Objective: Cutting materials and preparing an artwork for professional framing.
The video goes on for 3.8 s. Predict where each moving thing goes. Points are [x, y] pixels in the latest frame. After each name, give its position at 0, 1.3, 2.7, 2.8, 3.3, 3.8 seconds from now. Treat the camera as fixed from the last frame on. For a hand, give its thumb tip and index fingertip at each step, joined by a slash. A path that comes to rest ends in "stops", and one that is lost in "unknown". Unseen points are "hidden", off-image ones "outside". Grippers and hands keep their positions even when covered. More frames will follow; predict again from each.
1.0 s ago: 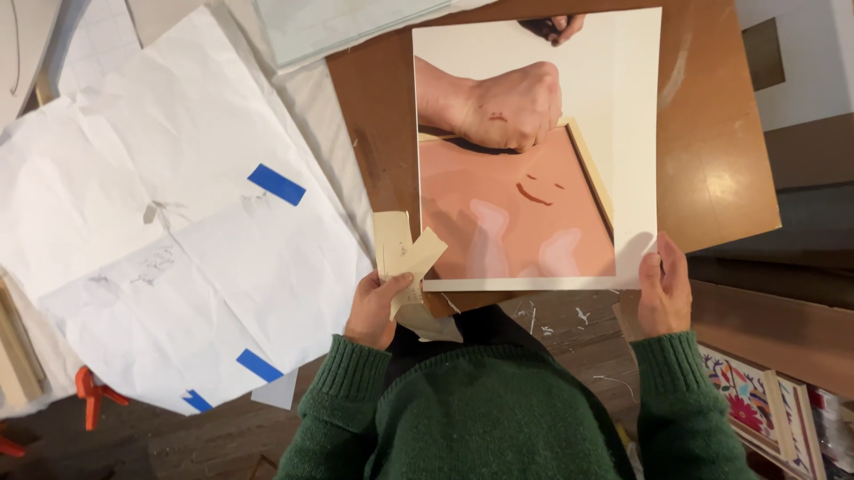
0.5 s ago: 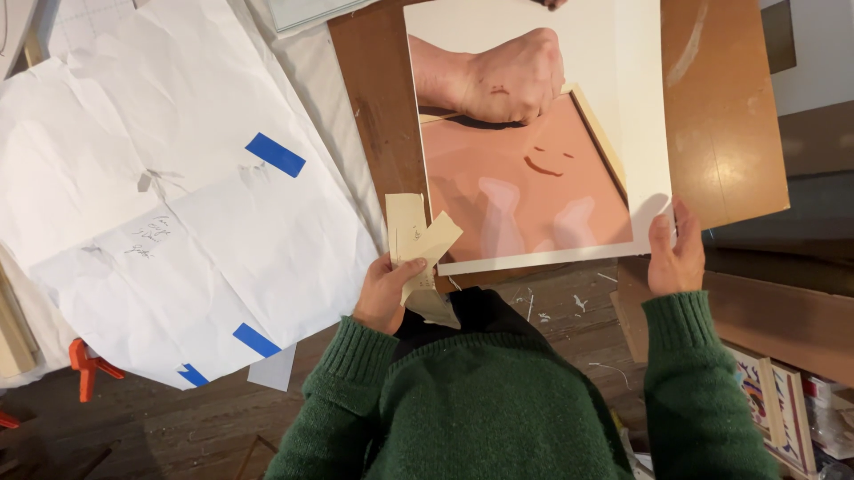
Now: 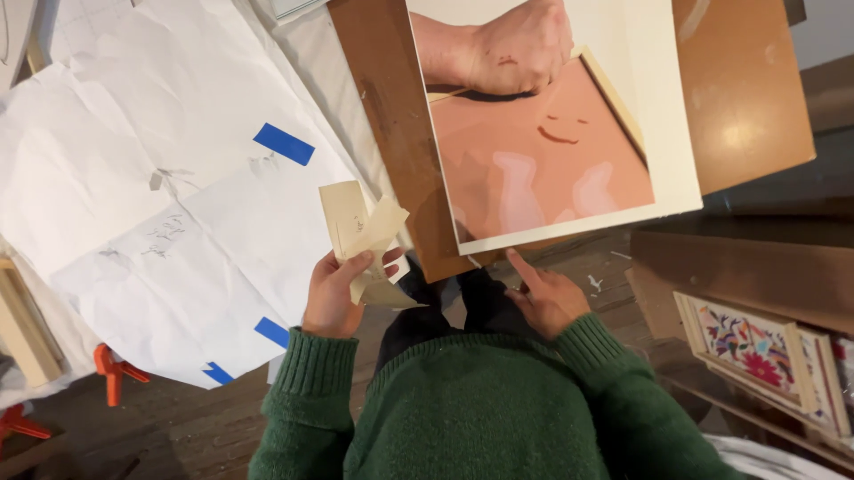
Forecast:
long cream paper strip with writing: [354, 247] [397, 274] [391, 276] [392, 273] [341, 230] [341, 188]
short cream paper strip: [378, 232] [461, 250] [473, 245] [473, 243] [512, 241] [500, 256]
left hand: [365, 256]/[377, 237] [379, 307]/[375, 296] [370, 305]/[365, 306] [367, 305]/[363, 303] [339, 258]/[341, 245] [384, 254]/[377, 228]
right hand: [510, 296]/[511, 250] [441, 251]/[439, 243] [449, 236]/[449, 221] [452, 233]/[452, 217] [526, 229]/[522, 211] [528, 250]/[521, 240]

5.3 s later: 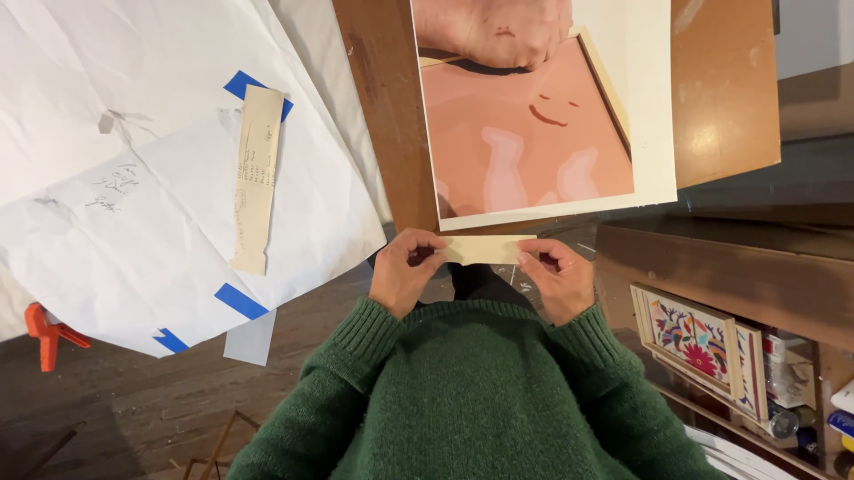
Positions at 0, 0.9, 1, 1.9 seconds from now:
short cream paper strip: [487, 249] [520, 251] [521, 249] [508, 235]
left hand: [441, 257]/[438, 247] [460, 243]/[443, 231] [458, 240]/[446, 236] [466, 244]/[463, 255]
right hand: [524, 257]/[523, 245] [551, 242]/[546, 241] [552, 241]/[547, 240] [544, 233]/[541, 246]

